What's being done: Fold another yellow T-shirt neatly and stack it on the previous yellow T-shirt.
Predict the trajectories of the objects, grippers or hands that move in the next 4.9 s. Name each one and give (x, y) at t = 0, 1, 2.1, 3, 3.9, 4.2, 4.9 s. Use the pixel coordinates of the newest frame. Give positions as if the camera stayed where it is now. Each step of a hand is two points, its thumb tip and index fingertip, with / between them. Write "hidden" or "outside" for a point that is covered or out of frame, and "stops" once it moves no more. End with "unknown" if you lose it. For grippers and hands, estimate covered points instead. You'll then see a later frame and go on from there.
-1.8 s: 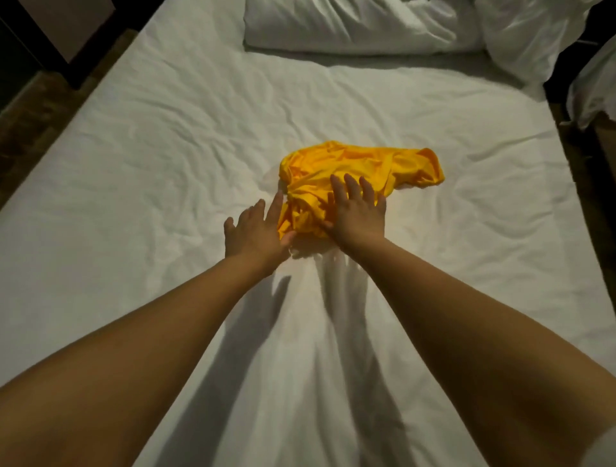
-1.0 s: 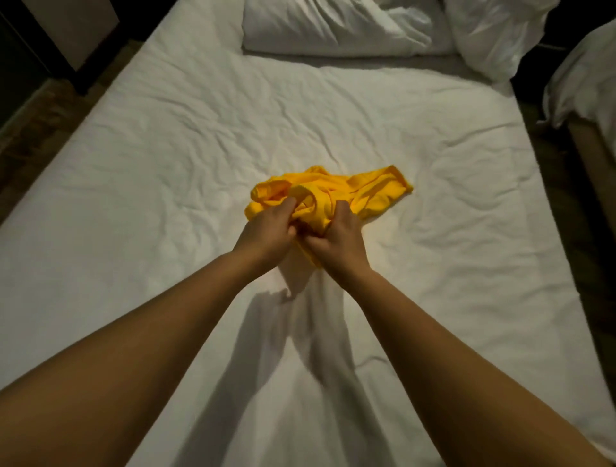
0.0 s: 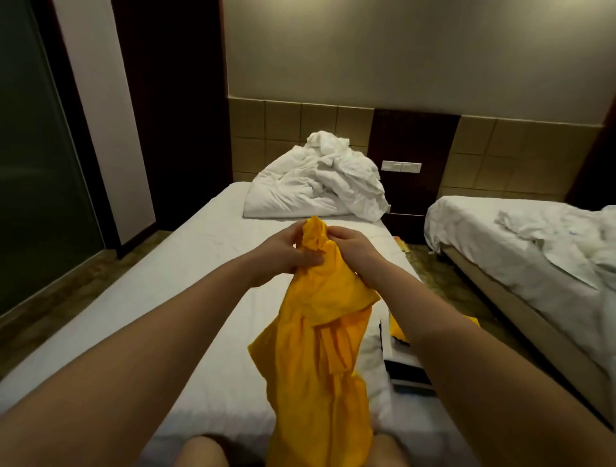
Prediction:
yellow T-shirt: (318, 347) (285, 305) (285, 314) (297, 305) (290, 290) (295, 278) (283, 305)
left hand: (328, 252)/(320, 220) (280, 239)/(267, 230) (290, 210)/(285, 213) (238, 218)/(245, 226) (230, 201)/(231, 199) (234, 179)/(238, 180) (220, 232)/(225, 234)
right hand: (318, 234)/(312, 230) (334, 214)/(337, 208) (296, 268)/(295, 265) (346, 247)/(347, 243) (349, 219)/(351, 217) (350, 197)/(355, 206) (345, 231)/(339, 238)

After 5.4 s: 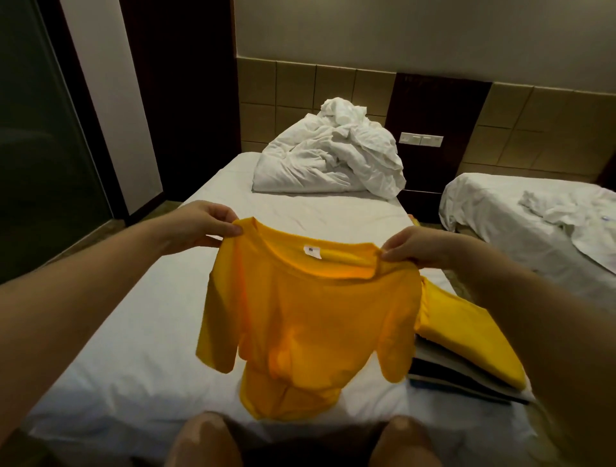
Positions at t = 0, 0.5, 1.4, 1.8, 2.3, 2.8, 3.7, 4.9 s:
yellow T-shirt: (306, 318) (310, 198) (322, 240) (331, 308) (318, 326) (311, 273) (373, 220) (343, 184)
left hand: (242, 229)/(243, 230) (215, 11)/(216, 10) (243, 63)/(230, 68) (315, 178)/(328, 187) (320, 197)/(327, 212) (330, 149)/(344, 163) (329, 180)/(332, 178) (248, 91)/(240, 78)
right hand: (379, 254)/(375, 255) (441, 47)/(437, 49) (436, 72)/(439, 85) (335, 180)/(332, 185) (326, 221)/(300, 213) (326, 155)/(320, 165) (380, 15)/(383, 38) (405, 52)/(405, 47)

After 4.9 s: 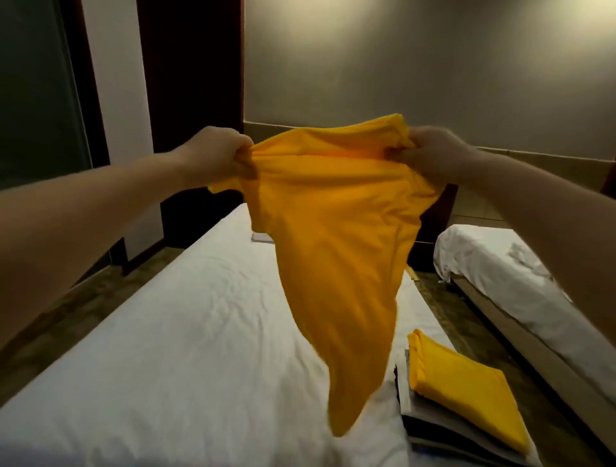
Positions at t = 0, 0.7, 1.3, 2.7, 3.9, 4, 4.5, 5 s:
yellow T-shirt: (337, 246) (337, 267) (336, 286) (299, 410) outside outside (305, 466) (307, 465)
left hand: (258, 170)/(251, 159) (251, 162)/(250, 154) (265, 202)/(264, 186) (222, 460)/(227, 465) outside outside outside outside
right hand: (385, 145)/(385, 139) (407, 148)/(404, 133) (389, 189)/(390, 178) outside outside outside outside outside

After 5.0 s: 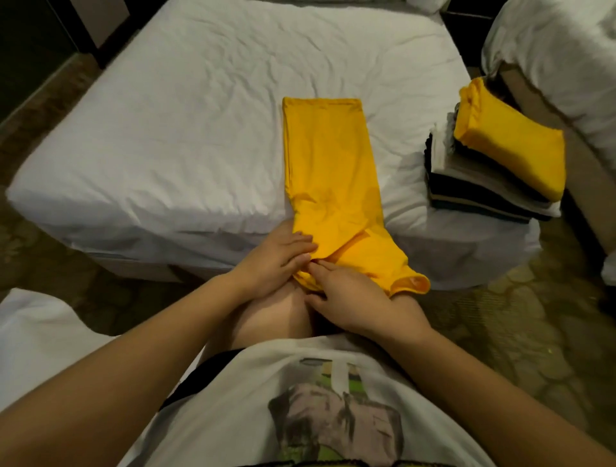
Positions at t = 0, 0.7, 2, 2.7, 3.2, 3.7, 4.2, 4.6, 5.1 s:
yellow T-shirt: (339, 197) (335, 197) (338, 192) (329, 230) (340, 162) (326, 182) stops
left hand: (316, 255)/(317, 245) (320, 293)/(322, 264) (307, 250)/(312, 239) (287, 264)/(293, 256) (307, 118)/(314, 139) (298, 137)/(290, 137) (302, 151)/(279, 151) (291, 226)/(273, 205) (281, 232)/(286, 217)
right hand: (303, 292)/(302, 262) (346, 287)/(345, 264) (395, 262)/(391, 251) (387, 280)/(384, 273) (392, 114)/(399, 97) (358, 130)/(364, 124) (357, 154)/(373, 149) (358, 229)/(376, 210) (372, 235)/(363, 226)

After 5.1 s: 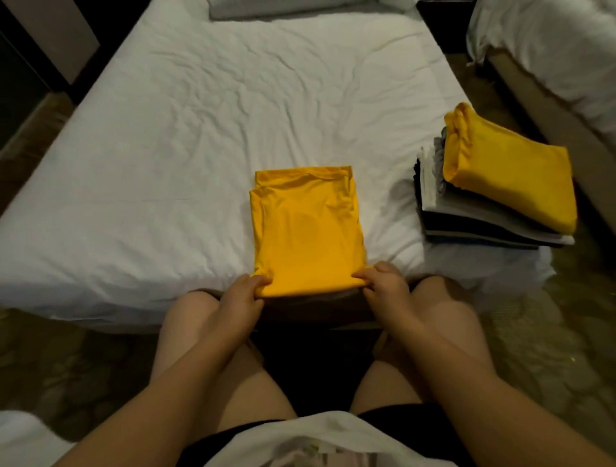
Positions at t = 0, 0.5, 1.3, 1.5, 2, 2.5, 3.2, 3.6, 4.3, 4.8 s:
yellow T-shirt: (308, 231) (311, 246) (310, 236) (310, 240) (309, 237) (309, 239) (324, 221) (513, 138) (488, 172) (482, 164)
left hand: (262, 297)/(266, 276) (257, 276)/(256, 285) (263, 195)/(261, 205) (265, 198)/(257, 202) (315, 231)/(309, 218) (299, 241)/(287, 217) (299, 214)/(279, 186) (485, 117)/(450, 58) (486, 148)/(465, 117) (480, 145)/(459, 122)
right hand: (363, 289)/(353, 277) (371, 267)/(371, 266) (355, 189)/(356, 209) (351, 193)/(356, 204) (323, 217)/(325, 195) (319, 228)/(332, 204) (354, 209)/(365, 179) (564, 134)/(605, 87) (519, 172)/(529, 160) (496, 141)/(498, 134)

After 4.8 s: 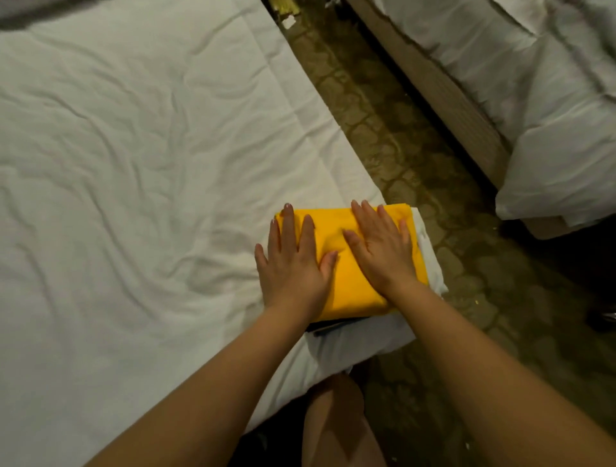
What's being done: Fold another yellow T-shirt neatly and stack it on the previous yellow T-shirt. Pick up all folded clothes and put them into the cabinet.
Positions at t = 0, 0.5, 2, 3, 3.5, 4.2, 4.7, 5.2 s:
yellow T-shirt: (344, 260) (358, 262) (369, 334) (406, 445) outside hidden hidden hidden
stack of folded clothes: (346, 321) (346, 321) (347, 277) (369, 353) outside hidden hidden hidden
left hand: (333, 246)/(304, 210) (334, 248)/(291, 234) (387, 255)/(356, 284) (407, 342)/(376, 424) outside unknown
right hand: (349, 231)/(354, 198) (350, 243)/(346, 197) (384, 259)/(347, 247) (438, 346)/(335, 315) outside unknown

